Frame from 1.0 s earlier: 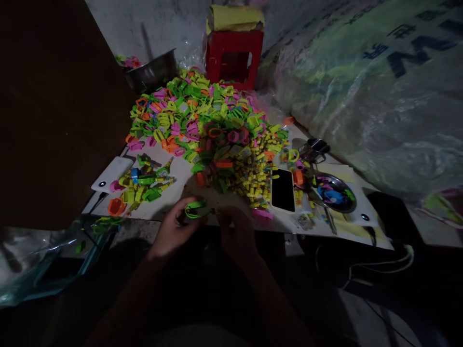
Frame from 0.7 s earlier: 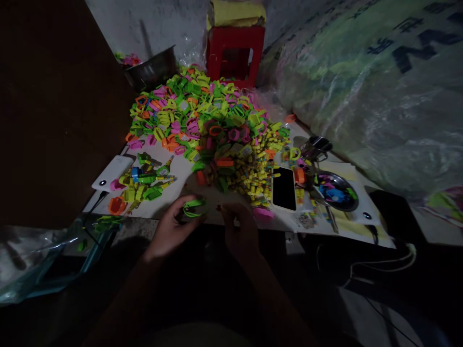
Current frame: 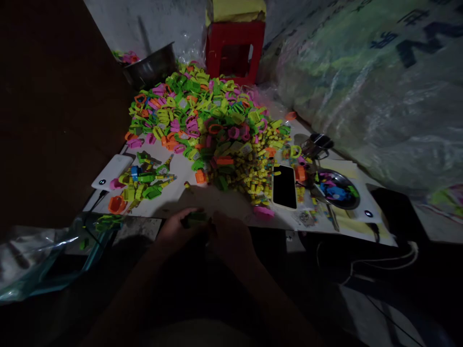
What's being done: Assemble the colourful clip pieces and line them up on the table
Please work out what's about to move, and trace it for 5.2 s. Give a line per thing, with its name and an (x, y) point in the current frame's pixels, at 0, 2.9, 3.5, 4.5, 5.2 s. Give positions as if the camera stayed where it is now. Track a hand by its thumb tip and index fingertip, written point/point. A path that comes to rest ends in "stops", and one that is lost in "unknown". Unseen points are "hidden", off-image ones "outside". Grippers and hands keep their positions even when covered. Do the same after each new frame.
orange clip shell: (201, 176) (201, 176) (198, 175) (199, 201) (192, 204)
small yellow clip insert: (187, 184) (187, 184) (204, 200) hidden (212, 204)
left hand: (206, 223)/(202, 209) (181, 239)/(184, 227) (199, 178)/(201, 176) (205, 207)/(202, 192) (200, 209)/(196, 195)
right hand: (210, 225)/(211, 224) (195, 207)/(190, 199) (208, 203)/(204, 200) (219, 202)/(215, 200) (213, 206)/(211, 206)

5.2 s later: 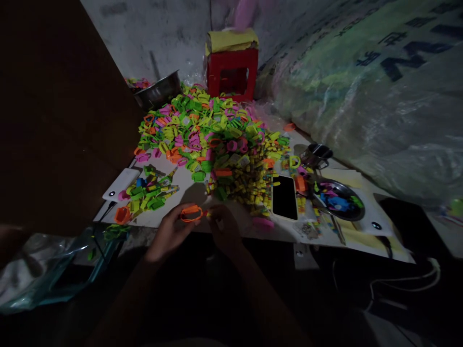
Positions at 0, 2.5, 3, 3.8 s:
orange clip shell: (191, 214) (144, 173) stops
left hand: (197, 219)/(195, 206) (193, 212)/(194, 206) (198, 178)/(197, 176) unknown
right hand: (211, 216)/(208, 216) (205, 204)/(203, 194) (204, 209)/(199, 199) (236, 199)/(235, 201)

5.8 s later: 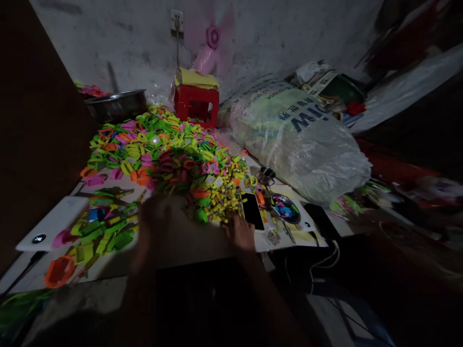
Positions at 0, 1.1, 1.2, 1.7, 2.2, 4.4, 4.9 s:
orange clip shell: hidden (222, 222) (221, 223) (229, 227) hidden hidden (200, 250)
small yellow clip insert: hidden (243, 232) (231, 237) (245, 235) (238, 275) hidden (219, 259)
left hand: (170, 207)/(171, 198) (227, 225)/(227, 222) (223, 225)/(225, 221) (238, 241)/(240, 225) unknown
right hand: (226, 224)/(227, 217) (236, 233)/(240, 230) (228, 237)/(228, 234) (240, 236)/(242, 237) (233, 276)/(234, 270) (238, 252)/(237, 242) (224, 269)/(229, 246)

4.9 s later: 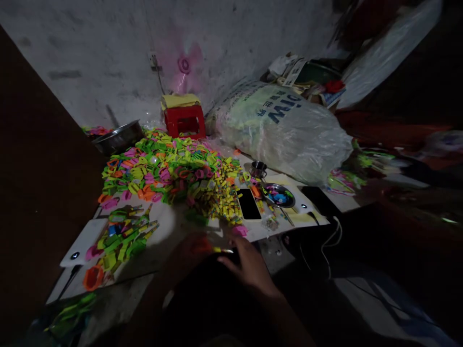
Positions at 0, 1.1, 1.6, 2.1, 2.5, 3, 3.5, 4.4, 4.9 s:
orange clip shell: (202, 246) (130, 229) (130, 229) (130, 229) (130, 229) hidden hidden hidden hidden
green clip shell: hidden hidden (205, 260) (201, 272) (164, 248) hidden hidden hidden hidden
green clip shell: hidden hidden (202, 223) (202, 223) (202, 223) (202, 223) (197, 228) (187, 239) (195, 251)
small yellow clip insert: hidden (227, 221) (226, 260) (216, 272) hidden hidden hidden hidden hidden
small yellow clip insert: hidden hidden hidden hidden hidden hidden hidden (207, 228) (210, 246)
left hand: (207, 251)/(204, 237) (191, 222)/(189, 220) (212, 266)/(207, 249) (210, 278)/(206, 262) (175, 248)/(169, 240) (180, 221)/(178, 211) unknown
right hand: (222, 257)/(224, 237) (230, 225)/(227, 222) (225, 262)/(225, 259) (219, 278)/(218, 277) (203, 248)/(205, 233) (209, 212)/(210, 206) (207, 218)/(205, 211) (210, 231)/(209, 228) (216, 247)/(209, 242)

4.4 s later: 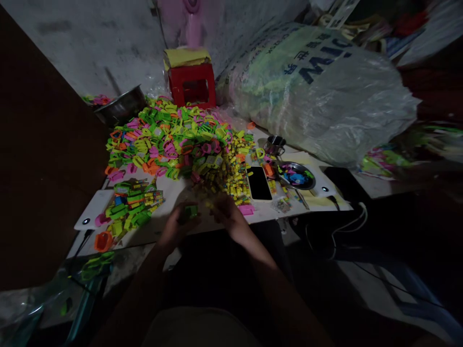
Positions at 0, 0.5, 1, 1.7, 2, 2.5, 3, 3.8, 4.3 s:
green clip shell: (190, 213) (197, 226) (194, 227) (137, 197) hidden hidden hidden hidden hidden
pink clip shell: hidden hidden hidden hidden hidden hidden (188, 176) (198, 209) (204, 218)
small yellow clip insert: (211, 204) (212, 222) (208, 224) hidden hidden hidden hidden hidden hidden
left hand: (200, 218)/(195, 204) (208, 235)/(205, 217) (206, 237)/(204, 219) (150, 196)/(140, 190) (148, 190)/(136, 180) (197, 174)/(195, 173) (195, 176)/(193, 180) (202, 215)/(200, 198) (211, 221)/(204, 210)
right hand: (213, 208)/(213, 204) (219, 225)/(211, 218) (217, 228)/(208, 224) (221, 208)/(217, 201) (221, 201)/(213, 192) (223, 202)/(220, 198) (216, 207)/(217, 207) (218, 222)/(217, 213) (220, 223)/(220, 219)

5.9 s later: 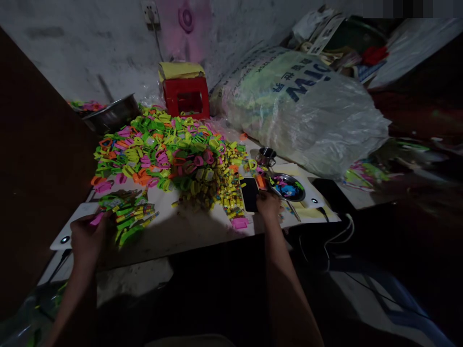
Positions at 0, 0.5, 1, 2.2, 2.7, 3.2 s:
right hand: (260, 196)/(260, 191) (216, 211)/(214, 207) (205, 215)/(199, 206) (260, 178)/(256, 177) (256, 179)/(256, 174) unknown

